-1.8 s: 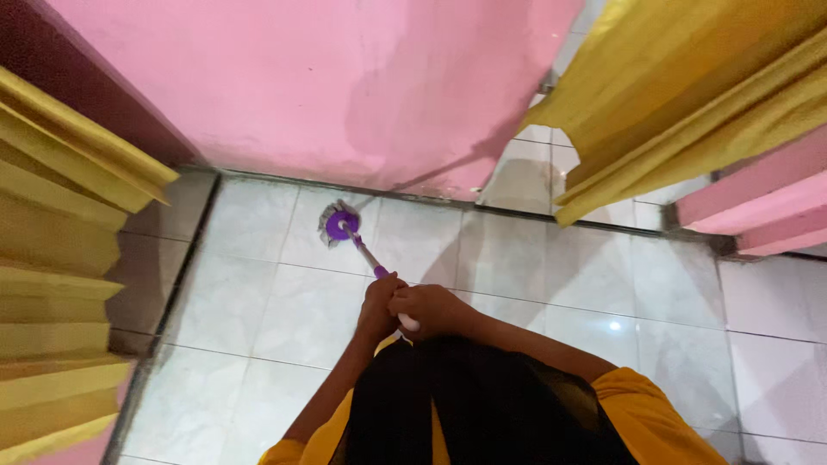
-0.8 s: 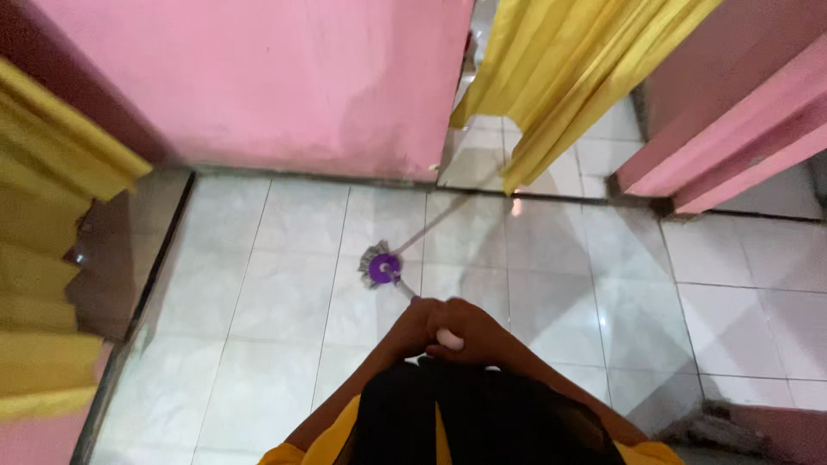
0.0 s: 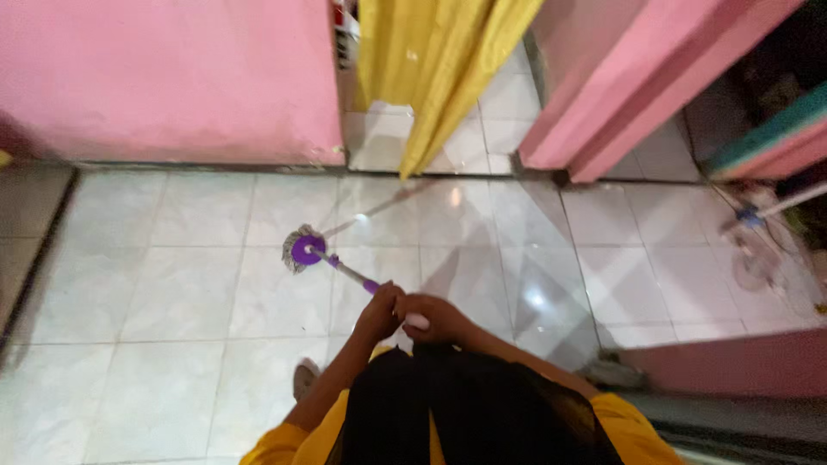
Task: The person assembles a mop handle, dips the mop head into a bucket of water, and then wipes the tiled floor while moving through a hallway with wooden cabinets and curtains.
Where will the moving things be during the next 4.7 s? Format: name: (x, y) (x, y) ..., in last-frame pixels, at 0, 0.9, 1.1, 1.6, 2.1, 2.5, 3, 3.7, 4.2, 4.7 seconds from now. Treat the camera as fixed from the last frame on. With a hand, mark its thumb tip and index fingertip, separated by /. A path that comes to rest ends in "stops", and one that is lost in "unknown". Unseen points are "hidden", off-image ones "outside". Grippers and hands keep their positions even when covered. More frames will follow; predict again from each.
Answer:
purple spin mop: (339, 264) (416, 239) (403, 250) (398, 219) (448, 212) (521, 242) (559, 242) (539, 302) (493, 350) (460, 442)
left hand: (407, 302)/(406, 289) (435, 304)/(440, 282) (425, 295)/(424, 267) (420, 291)/(424, 277) (435, 278)/(442, 271) (509, 285)/(523, 277) (578, 319)/(582, 308) (513, 359)/(520, 349) (490, 444)/(490, 423) outside
right hand: (405, 324)/(400, 313) (425, 311)/(428, 294) (410, 299)/(415, 290) (408, 289)/(409, 286) (419, 290)/(421, 282) (498, 296)/(495, 293) (579, 317)/(579, 315) (507, 361)/(508, 355) (490, 463)/(489, 454) outside

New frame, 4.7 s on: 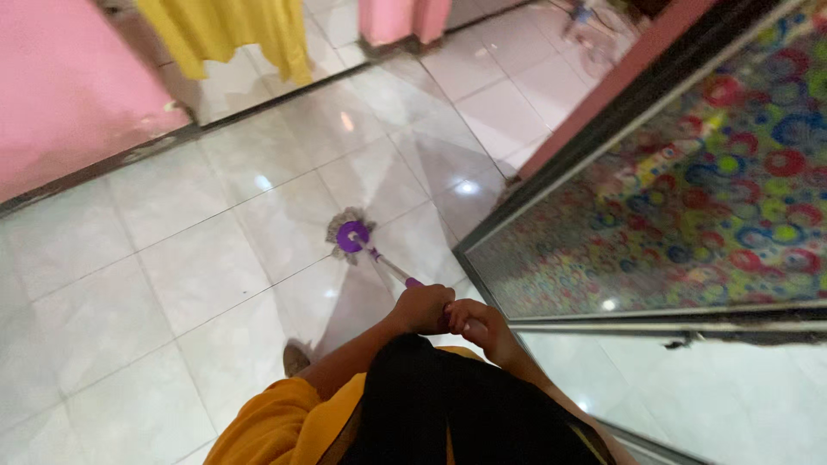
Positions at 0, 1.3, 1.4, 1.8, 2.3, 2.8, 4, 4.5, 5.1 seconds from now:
purple spin mop: (379, 257) outside (28, 458) outside outside outside outside outside outside
left hand: (456, 325)/(442, 308) (194, 454)/(183, 441) (186, 428)/(177, 418) (137, 376)/(130, 372) outside outside outside outside outside
right hand: (464, 325)/(461, 328) outside outside (98, 392)/(94, 396) outside outside outside outside outside

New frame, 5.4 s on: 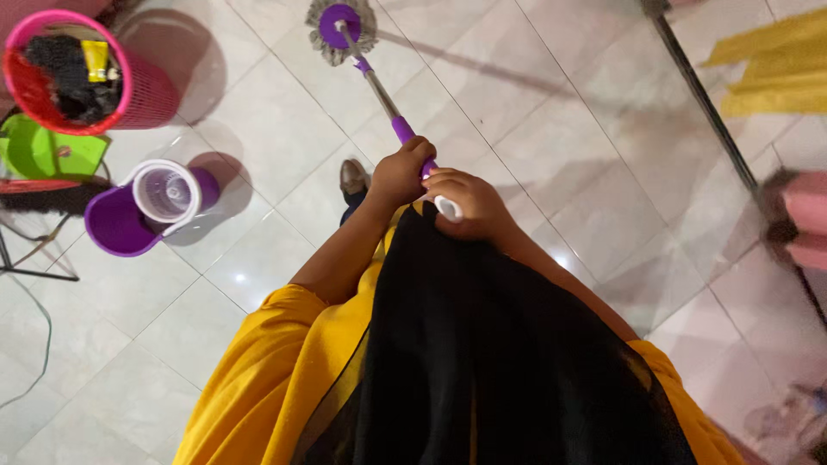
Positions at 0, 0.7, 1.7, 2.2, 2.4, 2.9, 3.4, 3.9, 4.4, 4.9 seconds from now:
purple spin mop: (373, 83) (464, 174) (435, 192) (506, 323) (512, 248) (566, 248) (588, 307) outside (626, 418) (596, 431)
left hand: (434, 170)/(432, 154) (510, 250)/(511, 226) (425, 257)/(441, 242) (476, 367)/(484, 356) (468, 297)/(483, 289) (501, 307)/(525, 307) (518, 358)/(547, 347) outside (562, 442)/(574, 443) (531, 454)/(540, 447)
right hand: (437, 219)/(429, 196) (530, 295)/(526, 274) (411, 316)/(421, 292) (470, 432)/(480, 413) (470, 350)/(473, 336) (529, 355)/(550, 328) (529, 373)/(542, 363) outside outside outside

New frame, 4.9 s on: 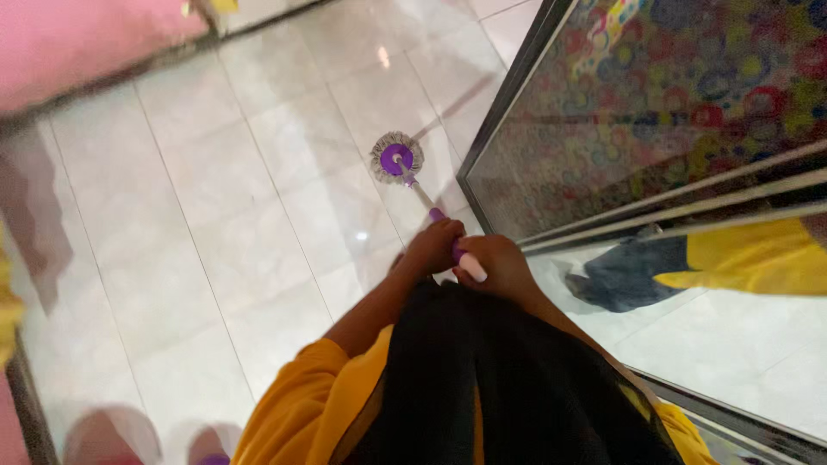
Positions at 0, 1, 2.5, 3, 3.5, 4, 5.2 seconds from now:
purple spin mop: (416, 187) (432, 428) outside outside outside outside outside
left hand: (462, 251)/(459, 239) (515, 440)/(502, 428) (281, 435)/(251, 432) outside outside outside outside
right hand: (453, 280)/(457, 262) outside (268, 463)/outside outside outside outside outside

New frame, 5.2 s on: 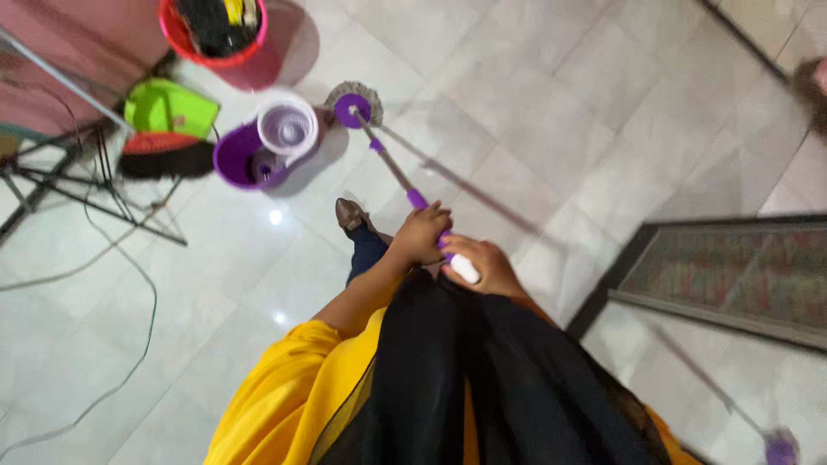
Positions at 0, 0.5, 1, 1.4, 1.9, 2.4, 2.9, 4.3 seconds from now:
purple spin mop: (384, 154) (335, 279) (270, 360) (282, 414) outside outside outside outside
left hand: (450, 245)/(451, 223) (401, 352)/(401, 329) (323, 422)/(323, 406) outside/(312, 458) outside outside outside outside
right hand: (443, 268)/(443, 246) (390, 381)/(391, 365) outside outside outside outside outside outside

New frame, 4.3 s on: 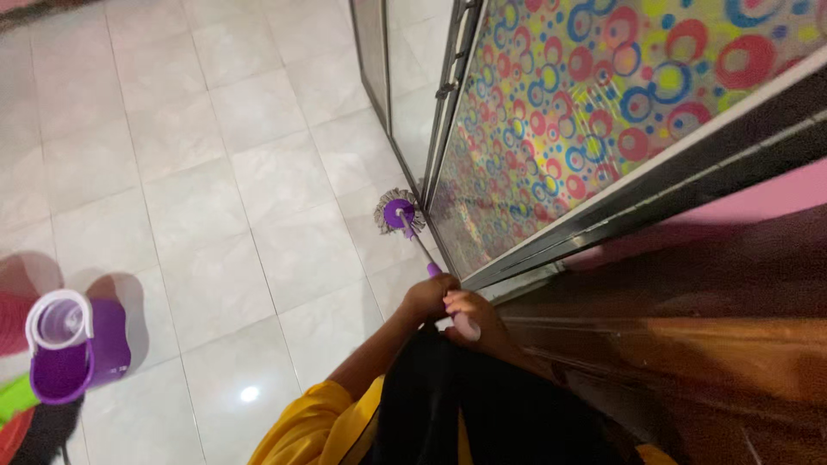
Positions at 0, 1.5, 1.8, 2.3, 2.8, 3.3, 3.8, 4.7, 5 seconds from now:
purple spin mop: (415, 236) (356, 450) outside outside outside outside outside outside outside
left hand: (458, 306)/(458, 294) outside outside outside outside outside outside outside outside
right hand: (447, 330)/(450, 310) outside outside outside outside outside outside outside outside

